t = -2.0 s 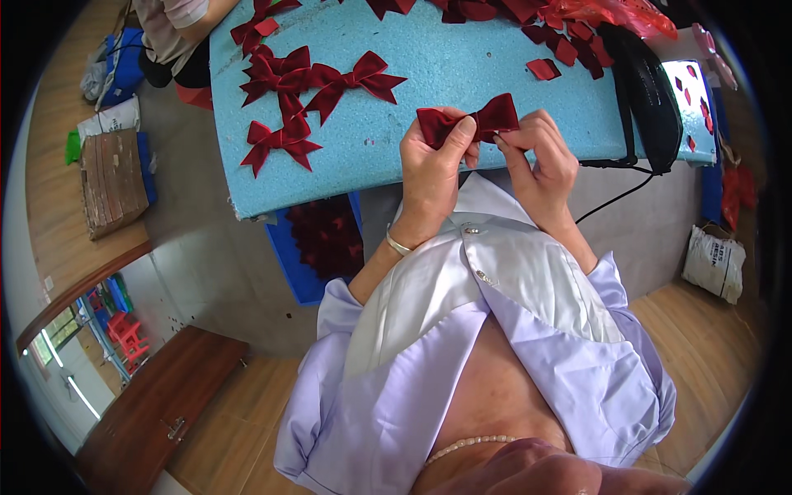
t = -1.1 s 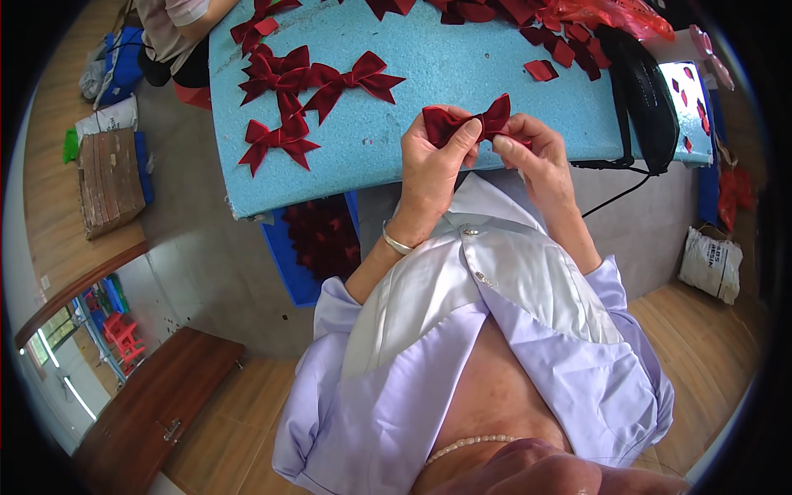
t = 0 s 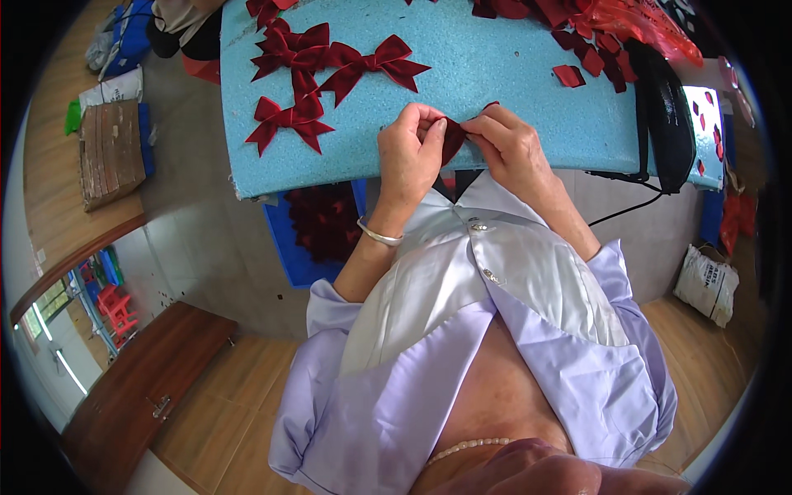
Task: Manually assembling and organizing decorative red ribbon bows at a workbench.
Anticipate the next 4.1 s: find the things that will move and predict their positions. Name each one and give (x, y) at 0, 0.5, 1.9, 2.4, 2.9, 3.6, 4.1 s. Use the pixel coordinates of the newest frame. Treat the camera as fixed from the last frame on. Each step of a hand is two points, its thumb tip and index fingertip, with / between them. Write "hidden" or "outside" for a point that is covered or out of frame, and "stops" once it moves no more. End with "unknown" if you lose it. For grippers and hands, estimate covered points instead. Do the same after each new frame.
red velvet ribbon bow: (457, 130) (454, 121) (475, 132) (468, 126) (472, 128) (466, 133) (457, 132)
left hand: (442, 122)/(435, 117) (450, 104)/(441, 92) (482, 142)/(473, 119) (462, 124)/(453, 113) (460, 125)/(456, 118) (477, 132)/(462, 112) (465, 131)/(447, 107)
right hand: (480, 136)/(470, 124) (476, 120)/(477, 107) (485, 106)/(496, 119) (475, 115)/(480, 119) (478, 104)/(489, 118) (477, 110)/(489, 125) (486, 127)/(467, 110)

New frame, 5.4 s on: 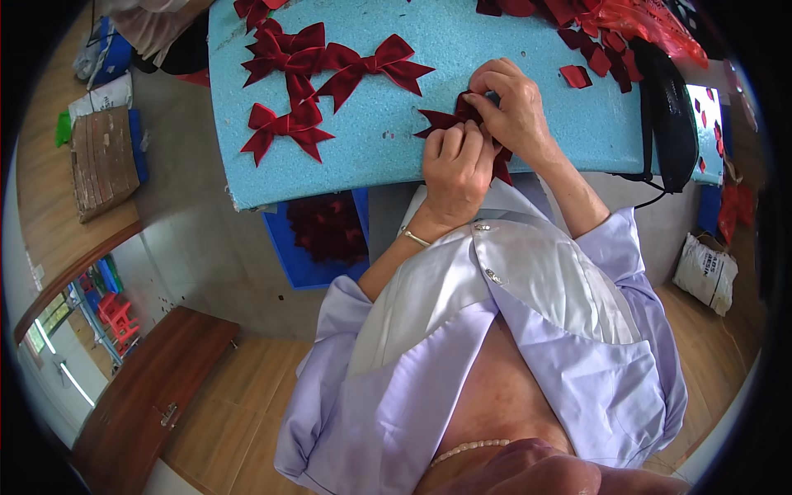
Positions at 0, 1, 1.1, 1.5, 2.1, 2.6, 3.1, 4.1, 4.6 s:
red velvet ribbon bow: (474, 124) (473, 126) (472, 125) (473, 125) (474, 126) (477, 127) (476, 127) (498, 134) (508, 136)
left hand: (495, 145)/(484, 128) (493, 147)/(485, 128) (492, 146)/(484, 127) (492, 147)/(483, 127) (492, 149)/(484, 128) (493, 150)/(483, 129) (491, 151)/(481, 130) (496, 132)/(490, 119) (505, 122)/(498, 118)
right hand: (469, 98)/(479, 92) (472, 81)/(476, 73) (474, 87)/(479, 79) (479, 88)/(487, 90) (490, 88)/(497, 92) (521, 132)/(526, 128) (522, 129)/(518, 123) (513, 136)/(512, 115) (510, 139)/(506, 118)

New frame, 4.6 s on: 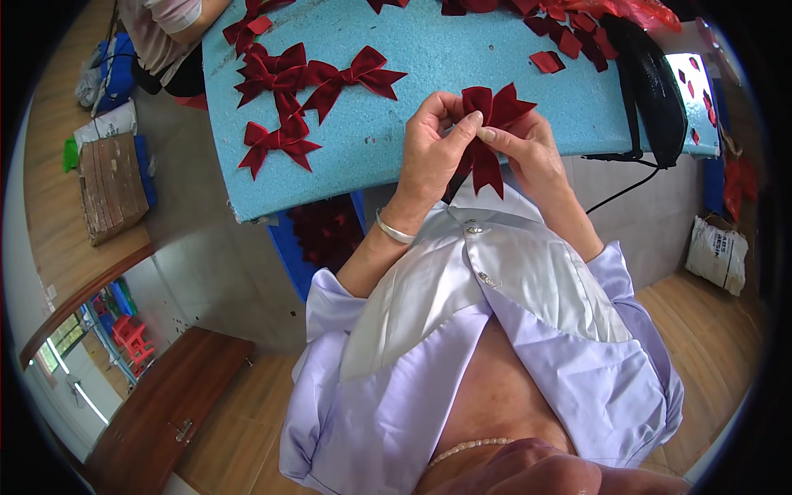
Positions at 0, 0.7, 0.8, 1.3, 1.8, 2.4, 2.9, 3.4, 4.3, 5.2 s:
red velvet ribbon bow: (484, 127) (492, 133) (490, 132) (486, 126) (501, 120) (494, 111) (510, 102) (485, 114) (472, 131) (475, 151)
left hand: (478, 114)/(472, 112) (486, 124)/(478, 109) (484, 121)/(478, 108) (460, 115)/(465, 111) (470, 106)/(472, 109) (475, 95)/(477, 94) (503, 111)/(488, 99) (480, 120)/(466, 97) (485, 136)/(475, 128) (482, 152)/(482, 142)
right hand: (486, 130)/(482, 111) (498, 136)/(483, 115) (495, 134)/(482, 113) (493, 124)/(484, 109) (497, 106)/(490, 108) (499, 95)/(494, 96) (502, 94)/(504, 91) (507, 102)/(504, 95) (469, 129)/(468, 106) (466, 139)/(473, 139)

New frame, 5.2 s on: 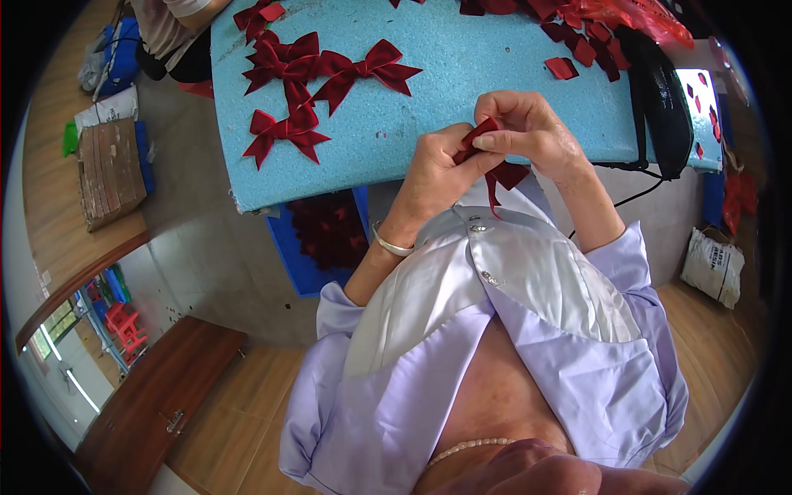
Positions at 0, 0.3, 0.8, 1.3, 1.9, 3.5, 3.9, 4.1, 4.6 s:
red velvet ribbon bow: (486, 152) (485, 156) (478, 155) (474, 150) (469, 146) (463, 127) (455, 120) (452, 121) (455, 130)
left hand: (493, 153)/(493, 144) (494, 152)/(499, 145) (488, 158)/(492, 148) (478, 149)/(474, 135) (464, 133)/(458, 139) (464, 140)/(462, 119) (465, 130)/(461, 119) (455, 128)/(459, 122) (436, 121)/(447, 121)
right hand: (479, 139)/(486, 140) (491, 105)/(495, 118) (467, 113)/(482, 125) (470, 97)/(480, 118) (486, 94)/(490, 107) (489, 106)/(499, 118) (501, 77)/(483, 78) (486, 116)/(479, 107) (469, 124)/(475, 126)

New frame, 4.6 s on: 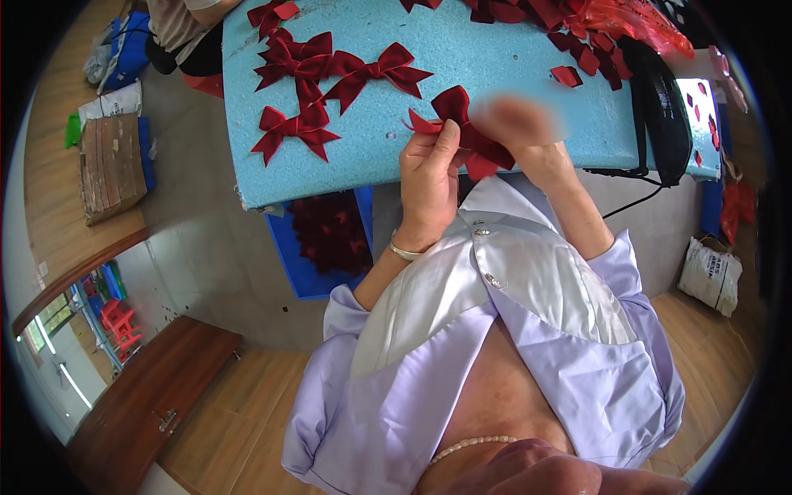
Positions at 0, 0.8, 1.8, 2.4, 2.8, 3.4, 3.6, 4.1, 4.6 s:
red velvet ribbon bow: (465, 132) (464, 133) (469, 143) (447, 134) (454, 114) (452, 115) (455, 112) stops
left hand: (448, 122)/(458, 123) (456, 126)/(451, 121) (476, 141)/(470, 127) (457, 136)/(447, 125) (467, 156)/(468, 137) (476, 144)/(469, 122) (477, 140)/(471, 121) (476, 140)/(470, 122) (424, 141)/(425, 118)
right hand: (479, 127)/(483, 129) (477, 132)/(478, 124) (479, 115)/(491, 122) (490, 88)/(493, 101) (489, 105)/(487, 94) (490, 101)/(489, 94) (493, 97)/(491, 94) (514, 132)/(493, 101) (527, 136)/(508, 106)

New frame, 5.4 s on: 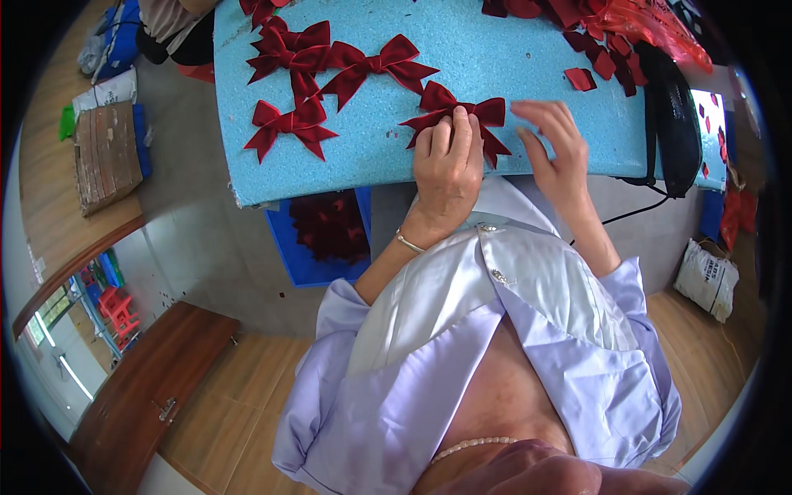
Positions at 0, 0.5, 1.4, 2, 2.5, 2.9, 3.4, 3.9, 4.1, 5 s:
red velvet ribbon bow: (460, 114) (455, 114) (459, 110) (456, 115) (461, 121) (470, 127) (468, 132) (465, 137) stops
left hand: (474, 138)/(471, 118) (479, 141)/(474, 125) (486, 143)/(477, 123) (459, 118)/(435, 101) (453, 122)/(454, 116) (450, 134)/(440, 123) (453, 141)/(451, 127) (451, 143)/(443, 121) (452, 146)/(443, 120) (460, 147)/(457, 137)
right hand: (525, 131)/(517, 117) (461, 91)/(458, 84) (449, 84)/(451, 82) (451, 85)/(450, 88) (477, 110)/(478, 111) (481, 116)/(481, 115) (480, 120)/(479, 120) (478, 126)/(475, 125) stops

